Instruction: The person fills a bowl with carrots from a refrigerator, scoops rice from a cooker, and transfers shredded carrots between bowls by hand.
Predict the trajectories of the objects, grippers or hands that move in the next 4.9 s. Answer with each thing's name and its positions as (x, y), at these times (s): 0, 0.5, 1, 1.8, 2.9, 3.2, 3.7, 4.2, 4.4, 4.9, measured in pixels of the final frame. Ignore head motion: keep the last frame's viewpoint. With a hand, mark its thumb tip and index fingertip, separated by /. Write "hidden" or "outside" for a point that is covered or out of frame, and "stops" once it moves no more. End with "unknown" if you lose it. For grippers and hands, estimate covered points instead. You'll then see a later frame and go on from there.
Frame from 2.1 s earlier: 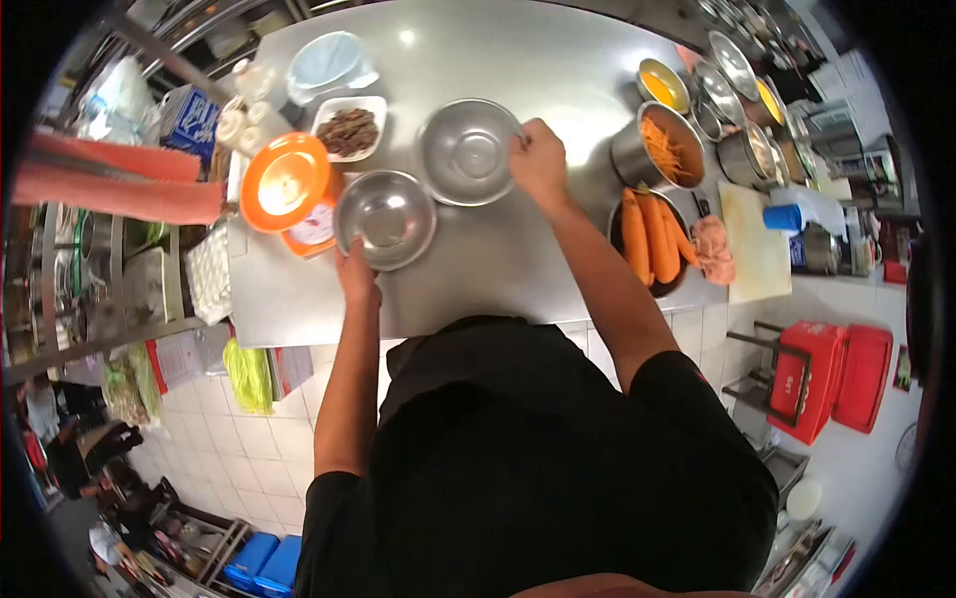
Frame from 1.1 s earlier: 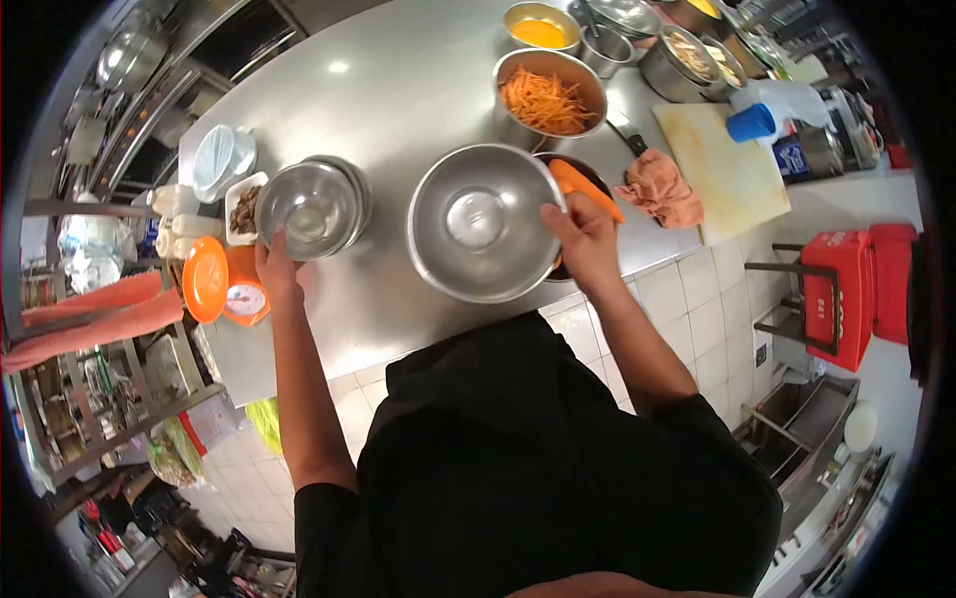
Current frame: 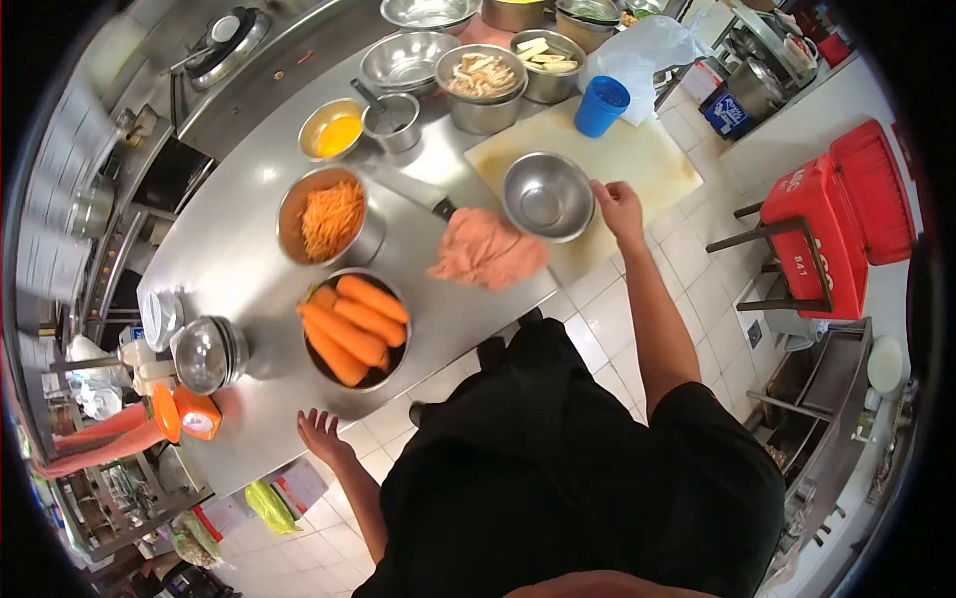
blue plastic cup: (600, 106) (604, 101) (642, 93) (747, 117) (755, 126) (757, 131) (683, 51) (588, 102) stops
left hand: (301, 419)/(300, 411) (352, 420)/(353, 421) (379, 421)/(377, 424) (404, 420)/(402, 420) (406, 404)/(405, 406) (410, 405)/(408, 407) (414, 408)/(410, 410) (379, 402)/(378, 399) (355, 398)/(355, 391) (321, 374)/(320, 373)
right hand: (593, 185)/(606, 189) (587, 109)/(617, 96) (631, 114)/(642, 67) (695, 57)/(678, 29) (718, 75)/(703, 27) (717, 84)/(702, 31) (683, 81)/(676, 36) (577, 108)/(596, 87) (583, 118)/(601, 96) (491, 279)/(481, 258)

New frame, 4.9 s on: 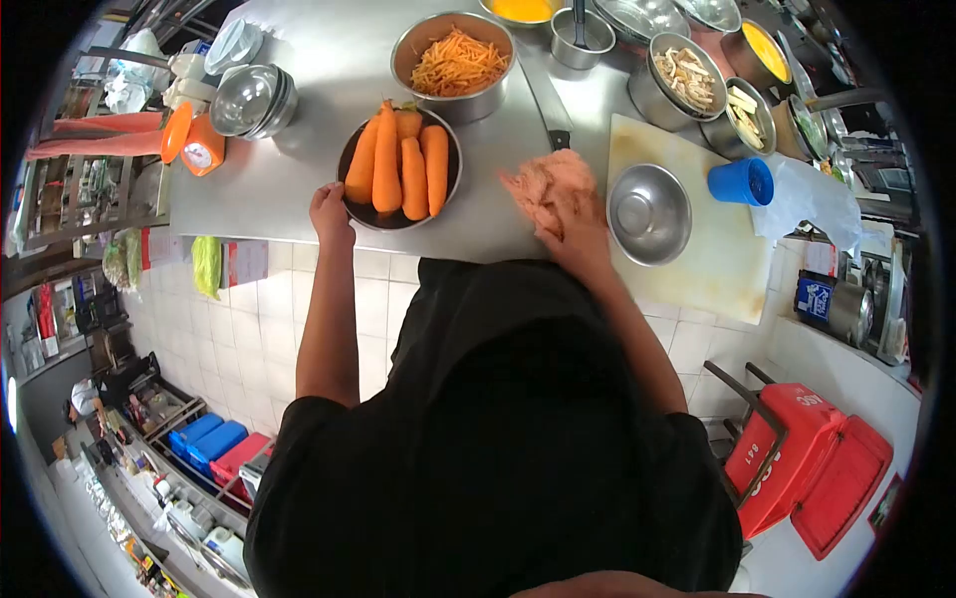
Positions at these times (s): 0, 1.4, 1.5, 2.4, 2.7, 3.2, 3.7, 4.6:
deep steel pot: (454, 64) (457, 124) (458, 123) (452, 130) (473, 139) (494, 138) (555, 133) (551, 141)
steel bowl of whole carrots: (397, 167) (331, 177) stops
pink cloth: (550, 191) (473, 232) stops
handful of shredded carrots: hidden hidden hidden (442, 125) (455, 132) (489, 107) (626, 105) (644, 209)
left hand: (339, 185)/(339, 183) (265, 193)/(260, 186) (280, 177)/(275, 168) (391, 121)/(388, 106) (413, 131)/(411, 116) (438, 127)/(435, 108) (492, 119)/(487, 99) (487, 133)/(481, 112)
right hand: (549, 229)/(557, 205) (493, 169)/(508, 174) (480, 213)/(498, 194) (448, 146)/(440, 115) (457, 148)/(452, 115) (493, 126)/(489, 93) (613, 130)/(626, 84) (677, 241)/(681, 228)

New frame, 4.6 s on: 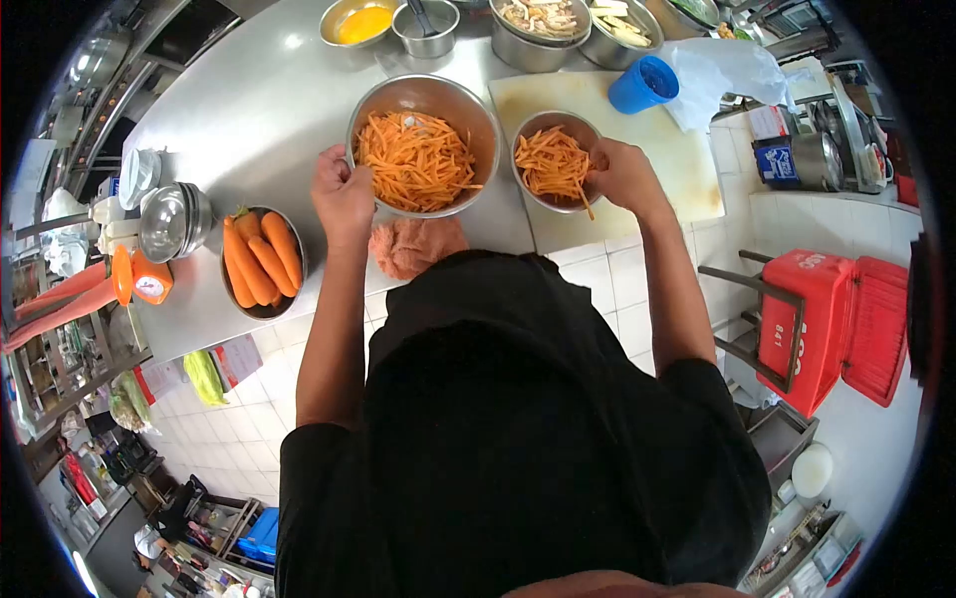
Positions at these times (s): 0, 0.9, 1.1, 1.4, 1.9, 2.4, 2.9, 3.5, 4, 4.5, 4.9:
deep steel pot: (424, 144) (411, 169) (395, 182) (395, 187) (403, 190) (406, 199) (400, 190) (404, 180) (404, 180) (418, 187) (411, 191)
handful of shredded carrots: hidden hidden hidden hidden hidden (385, 203) (390, 174) (545, 153) hidden hidden hidden
left hand: (361, 167)/(349, 150) (353, 188)/(341, 171) (339, 201)/(329, 182) (339, 207)/(331, 187) (345, 206)/(339, 186) (345, 208)/(338, 188) (338, 203)/(334, 204) (345, 199)/(336, 181) (345, 200)/(336, 183) (359, 200)/(352, 177) (353, 203)/(349, 179)
right hand: (594, 175)/(593, 162) (373, 183)/(360, 150) (392, 219)/(390, 204) (365, 200)/(364, 189) (377, 209)/(367, 164) (401, 214)/(380, 190) (389, 186)/(380, 148) (554, 163)/(560, 128) (542, 145)/(543, 133) (372, 193)/(369, 180) (403, 216)/(399, 183)

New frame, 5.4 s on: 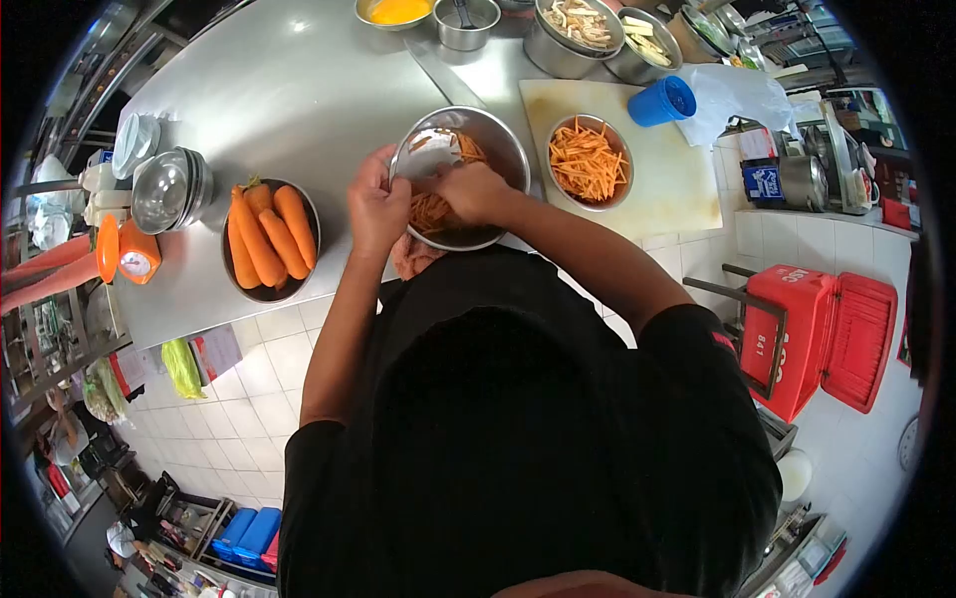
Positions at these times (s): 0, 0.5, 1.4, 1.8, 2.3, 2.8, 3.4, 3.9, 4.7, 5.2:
deep steel pot: (460, 178) (451, 173) (450, 169) (448, 168) (445, 168) (444, 169) (439, 169) (439, 167) (435, 168) (385, 155)
handful of shredded carrots: hidden (445, 163) (584, 148) (583, 151) hidden hidden hidden hidden hidden hidden
left hand: (399, 177)/(399, 150) (391, 174)/(385, 151) (387, 176)/(379, 153) (384, 177)/(378, 153) (382, 179)/(376, 157) (381, 176)/(375, 156) (378, 182)/(369, 161) (378, 180)/(369, 159) (379, 182)/(366, 162) (337, 183)/(322, 168)
right hand: (446, 205)/(430, 185) (453, 176)/(446, 142) (591, 161)/(602, 133) (590, 161)/(600, 128) (574, 153)/(595, 134) (601, 125)/(608, 130) (612, 115)/(611, 113) (651, 151)/(649, 147) (547, 152)/(550, 140) (574, 222)/(570, 232)

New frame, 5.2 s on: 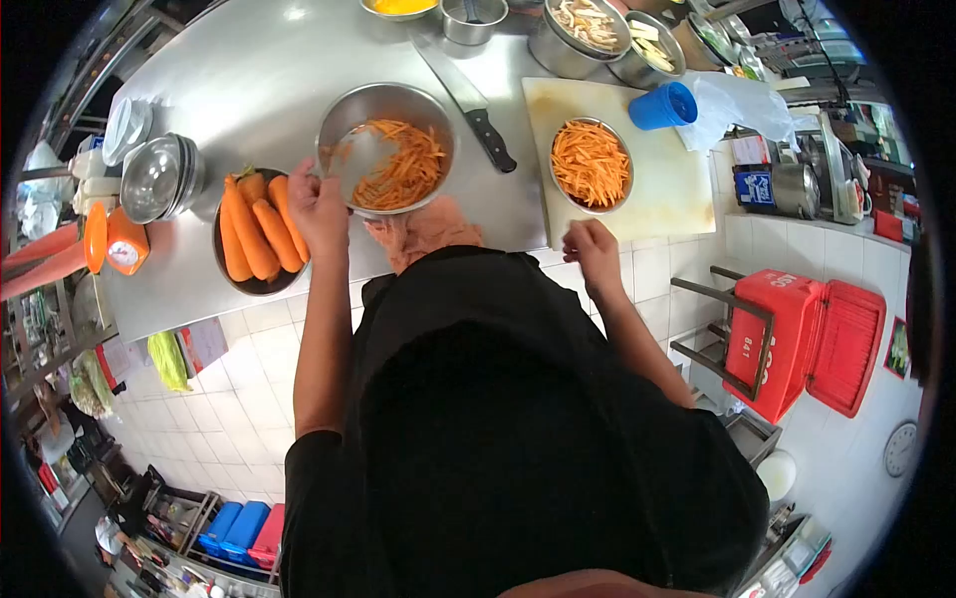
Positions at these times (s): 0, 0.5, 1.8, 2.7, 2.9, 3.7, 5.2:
steel mixing bowl: (592, 164) (578, 143) (474, 69) stops
deep steel pot: (387, 148) (380, 140) (375, 154) (379, 152) (366, 153) (329, 119) (317, 121)
black-handled kitchen knife: (468, 103) (468, 103) (468, 103) (468, 103) (468, 103) (506, 110) (368, 97)
left hand: (336, 175)/(321, 158) (336, 176)/(318, 165) (329, 177)/(317, 155) (318, 178)/(309, 153) (310, 174)/(302, 150) (276, 105)/(279, 78) (270, 103)/(275, 74)
right hand: (574, 223)/(569, 232) (596, 177)/(590, 173) (399, 178)/(387, 148) (343, 183)/(336, 179) (409, 138)/(403, 131) (580, 189)/(566, 134) (440, 91)/(427, 75)

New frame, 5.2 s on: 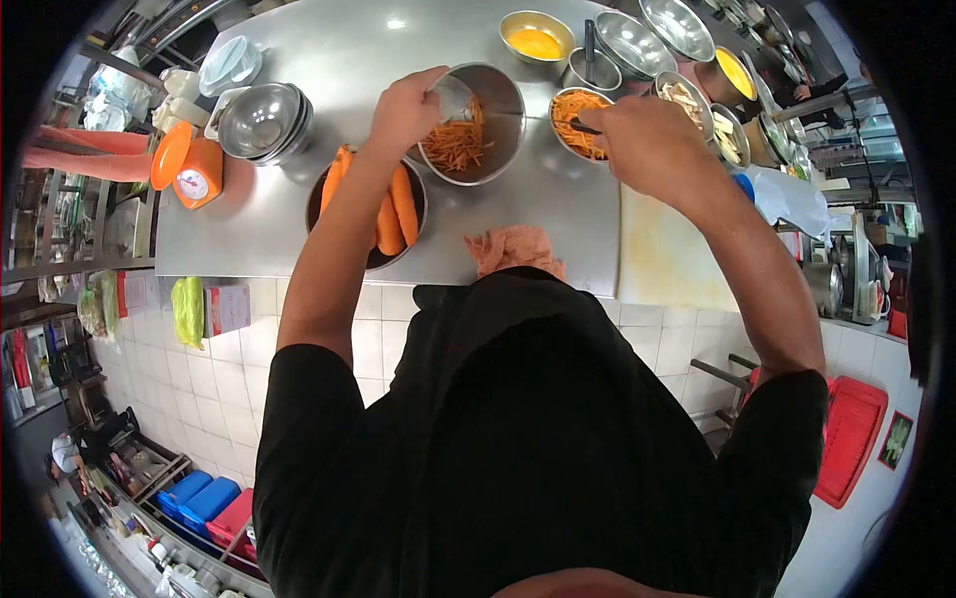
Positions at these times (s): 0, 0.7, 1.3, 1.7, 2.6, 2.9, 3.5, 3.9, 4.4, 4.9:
deep steel pot: (469, 124) (464, 120) (492, 136) (470, 129) (504, 160) (502, 164) (528, 173) (528, 187) (532, 183) (523, 158)
black-handled kitchen knife: (550, 121) (532, 98) (609, 140) (615, 223) (601, 234) stops
left hand: (432, 91)/(443, 68) (416, 97)/(417, 77) (455, 130)/(461, 102) (419, 131)/(405, 111) (441, 184)/(414, 160) (465, 174)/(438, 144) (473, 155)/(471, 147) (473, 170)/(472, 160) (480, 168)/(477, 162) (471, 156)/(465, 150)
right hand: (615, 139)/(604, 124) (599, 106)/(590, 100) (666, 190)/(665, 175) (639, 279)/(645, 262) (537, 184)/(528, 183) (528, 192)/(522, 195) (484, 172)/(475, 152) (491, 203)/(512, 166) (511, 190)/(512, 169) (595, 85)/(604, 80)

